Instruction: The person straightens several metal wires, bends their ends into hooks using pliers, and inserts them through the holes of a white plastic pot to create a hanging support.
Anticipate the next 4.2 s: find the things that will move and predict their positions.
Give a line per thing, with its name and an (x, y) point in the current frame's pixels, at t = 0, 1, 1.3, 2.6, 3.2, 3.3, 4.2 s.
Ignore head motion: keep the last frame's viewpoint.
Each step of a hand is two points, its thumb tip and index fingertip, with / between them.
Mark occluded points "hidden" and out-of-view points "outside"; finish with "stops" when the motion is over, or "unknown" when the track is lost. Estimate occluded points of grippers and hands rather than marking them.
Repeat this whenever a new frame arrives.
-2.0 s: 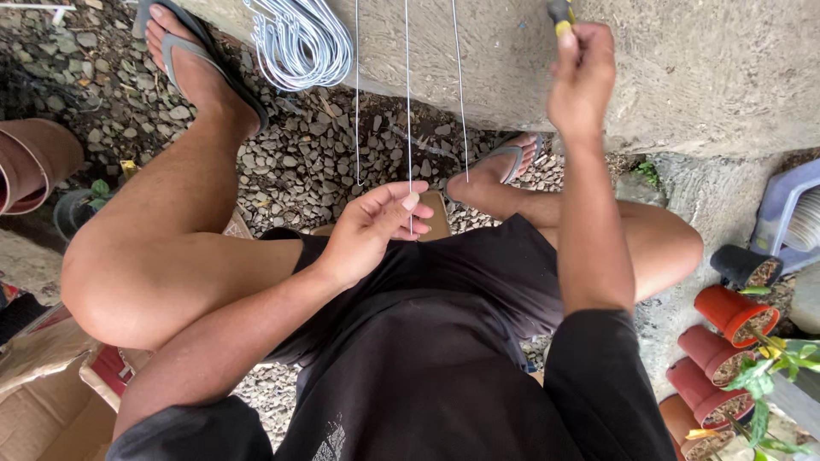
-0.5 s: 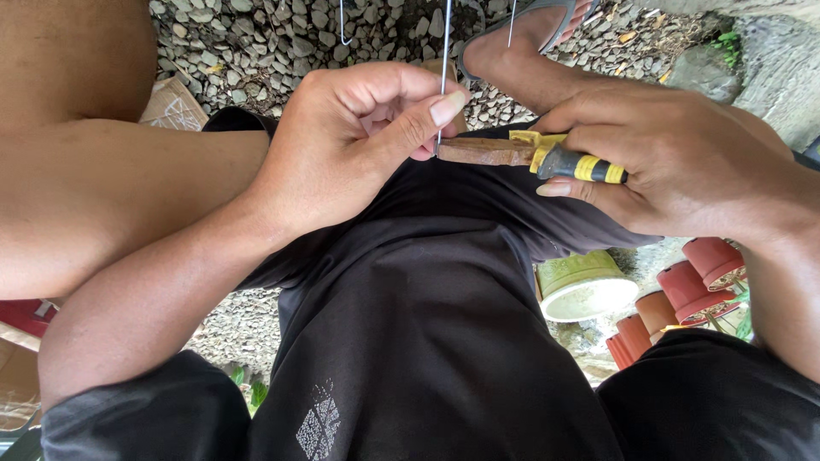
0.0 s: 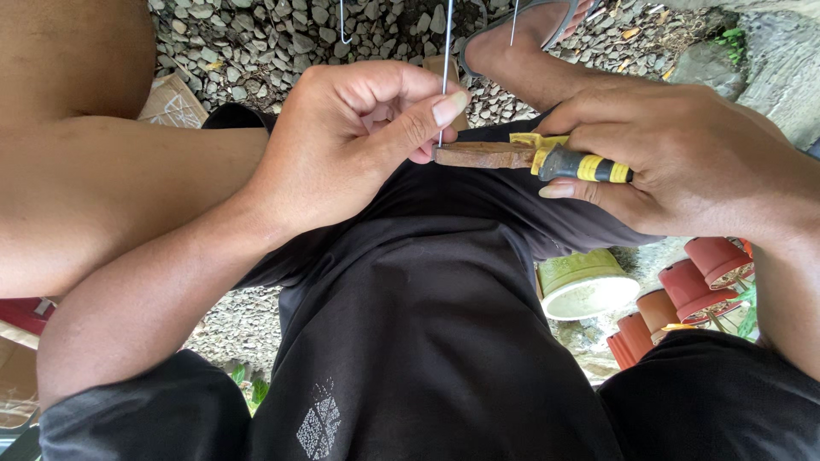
yellow and black pliers: (532, 156) (520, 157) (517, 160) (507, 167) (499, 156) stops
three-strand metal wire hanger: (446, 61) (444, 50) (448, 49) (426, 28) (422, 13) (422, 8) (424, 5)
left hand: (447, 109)/(459, 105) (444, 112)/(452, 110) (447, 117)/(458, 114) (421, 106)/(435, 86) (418, 106)/(430, 90) (415, 107)/(429, 91) (415, 117)/(429, 104)
right hand: (553, 200)/(567, 164) (560, 176)/(547, 129) (563, 160)/(546, 123) (530, 191)/(530, 212) (525, 162)/(565, 193) (523, 160)/(569, 186) (517, 164)/(578, 180)

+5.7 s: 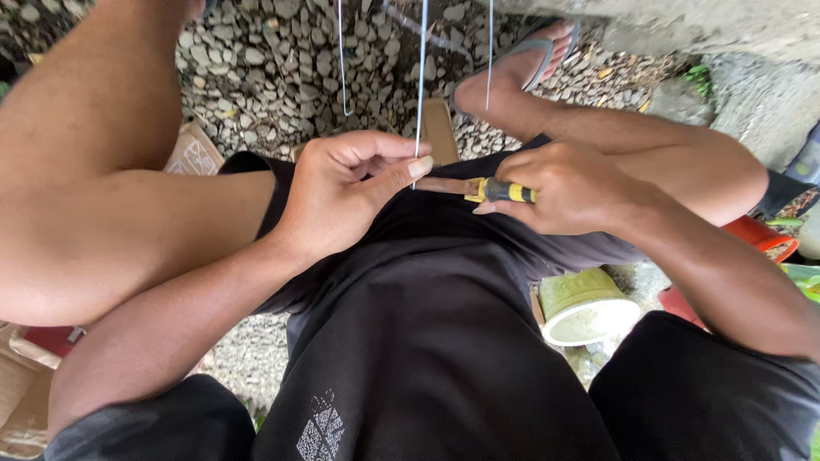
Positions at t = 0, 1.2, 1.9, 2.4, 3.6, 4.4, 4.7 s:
yellow and black pliers: (479, 190) outside outside outside outside (531, 178) (523, 175)
three-strand metal wire hanger: (420, 83) outside outside outside (458, 5) (448, 111) (451, 112)
left hand: (416, 167)/(420, 153) (442, 146)/(444, 123) (442, 119)/(450, 93) (376, 22)/outside (469, 89)/(483, 70) (450, 135)/(467, 123) (453, 135)/(467, 123)
right hand: (485, 215)/(500, 191) (451, 6)/outside outside outside outside (529, 215)/(561, 185) (533, 212)/(558, 173)

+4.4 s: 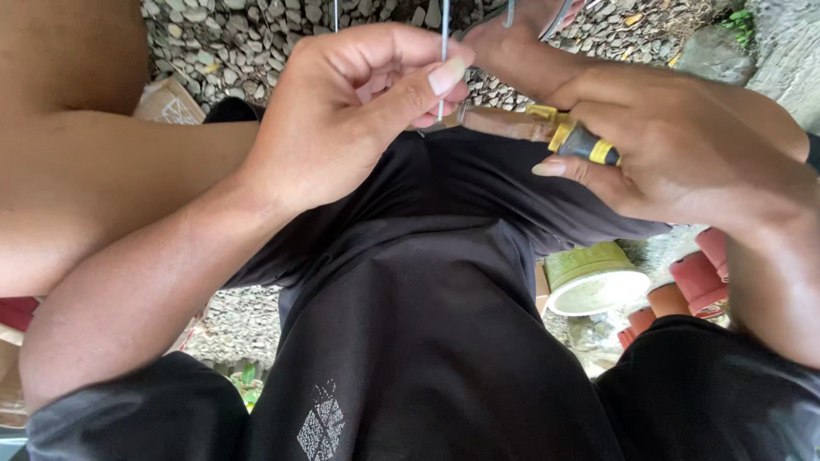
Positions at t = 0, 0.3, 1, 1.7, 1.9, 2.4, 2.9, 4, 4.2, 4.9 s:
yellow and black pliers: (548, 129) (539, 124) (536, 127) (532, 123) (534, 123) (532, 138) (535, 150) (517, 127) stops
three-strand metal wire hanger: (445, 38) (449, 40) (446, 39) (447, 21) (443, 1) (447, 12) (458, 38) (432, 1) (431, 5) outside
left hand: (446, 71)/(469, 56) (450, 72)/(469, 57) (451, 77)/(463, 61) (445, 81)/(458, 67) (445, 83)/(457, 69) (452, 87)/(455, 87) (455, 107)/(464, 96) (433, 79)/(441, 64) (430, 82)/(440, 67) (434, 87)/(444, 70)
right hand: (542, 178)/(582, 141) (547, 174)/(579, 126) (546, 178)/(579, 127) (545, 171)/(568, 118) (534, 164)/(577, 116) (551, 160)/(550, 113) (551, 120)/(568, 85) (539, 153)/(573, 181) (535, 153)/(571, 179) (525, 153)/(567, 169)

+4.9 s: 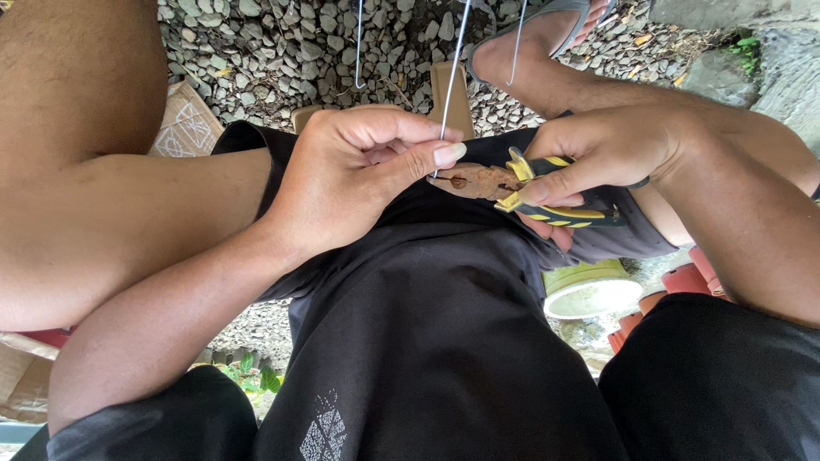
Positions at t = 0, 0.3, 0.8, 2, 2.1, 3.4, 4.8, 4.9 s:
yellow and black pliers: (515, 190) (515, 192) (506, 192) outside outside stops
three-strand metal wire hanger: (452, 77) (459, 77) (463, 91) outside outside outside outside outside
left hand: (444, 155)/(453, 138) (443, 151)/(453, 143) (450, 168)/(461, 155) (484, 168)/(502, 119) (482, 162)/(499, 108) (455, 348)/(453, 306) (118, 253)/(117, 249) (117, 251)/(119, 250)
right hand: (524, 202)/(561, 217) (511, 212)/(528, 229) (503, 226)/(527, 200) unknown

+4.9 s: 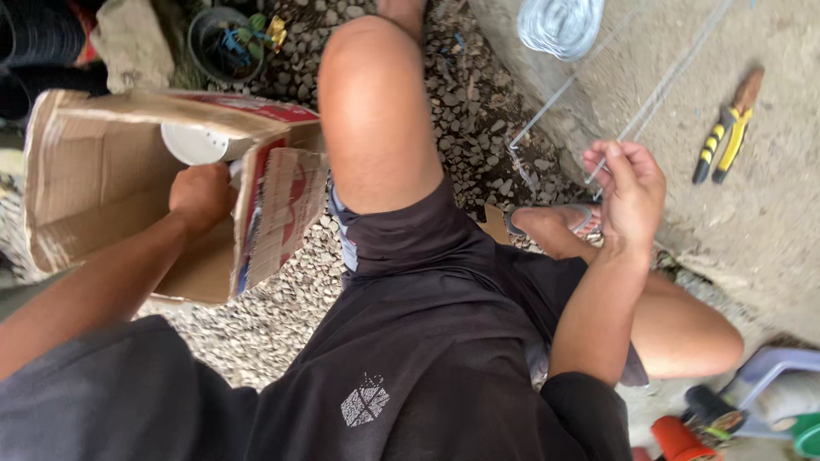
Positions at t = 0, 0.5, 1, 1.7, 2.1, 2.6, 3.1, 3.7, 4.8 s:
three-strand metal wire hanger: (660, 90) (619, 133) (611, 159) (642, 193) (621, 214) (632, 202) (635, 203) (616, 202) (593, 214)
white plastic pot: (236, 177) (117, 191) (293, 183) (576, 169) (556, 245) (592, 240) (590, 238) (577, 237) (550, 265)
left hand: (244, 176)/(236, 179) (109, 183)/(53, 153) (117, 72)/(123, 65) (574, 169)/(562, 158) (548, 243)/(557, 227) (576, 260)/(596, 249) (575, 264)/(599, 256) (581, 276)/(581, 254) (544, 291)/(555, 261)
right hand: (614, 141)/(610, 140) (595, 159)/(589, 158) (598, 165)/(589, 166) (635, 187)/(628, 186) (619, 215)/(619, 210) (614, 227)/(624, 214) (616, 231)/(625, 215) (593, 231)/(606, 222) (553, 281)/(574, 252)

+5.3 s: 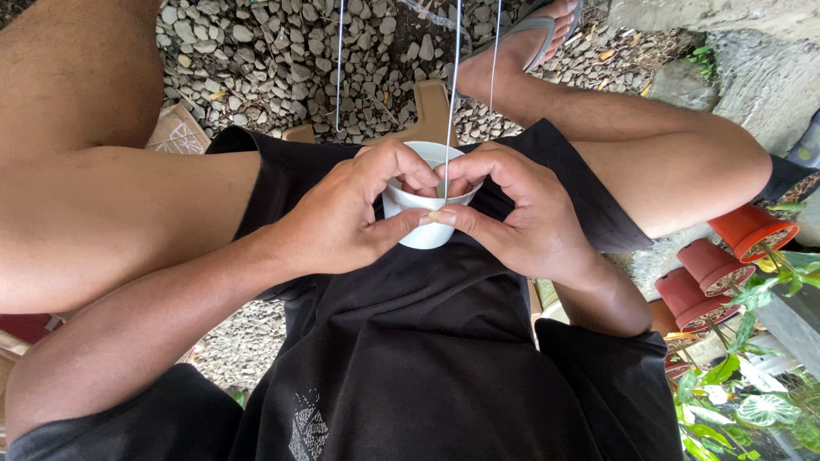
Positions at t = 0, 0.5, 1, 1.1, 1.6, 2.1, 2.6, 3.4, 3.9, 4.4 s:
three-strand metal wire hanger: (454, 90) (447, 86) (445, 106) (434, 110) (484, 107) (471, 150) (470, 151) (452, 142) (453, 126) (452, 127)
white plastic pot: (429, 196) (423, 216) (429, 229) (418, 226) (414, 227) (417, 248) (396, 231) (386, 230) stops
left hand: (428, 219)/(427, 182) (420, 230)/(418, 206) (430, 236)/(428, 188) (427, 235)/(423, 186) (399, 215)/(393, 202) (361, 232)/(371, 222) (299, 176)/(348, 206) (288, 157)/(335, 208) (291, 155)/(336, 206) (293, 152)/(335, 198)
right hand: (439, 215)/(446, 176) (433, 221)/(445, 198) (501, 129)/(505, 104) (493, 78)/(521, 45) (476, 147)/(458, 134) (457, 223)/(447, 204) (458, 220)/(445, 190) (443, 231)/(429, 205) (442, 226)/(427, 210) (442, 222)/(428, 201)

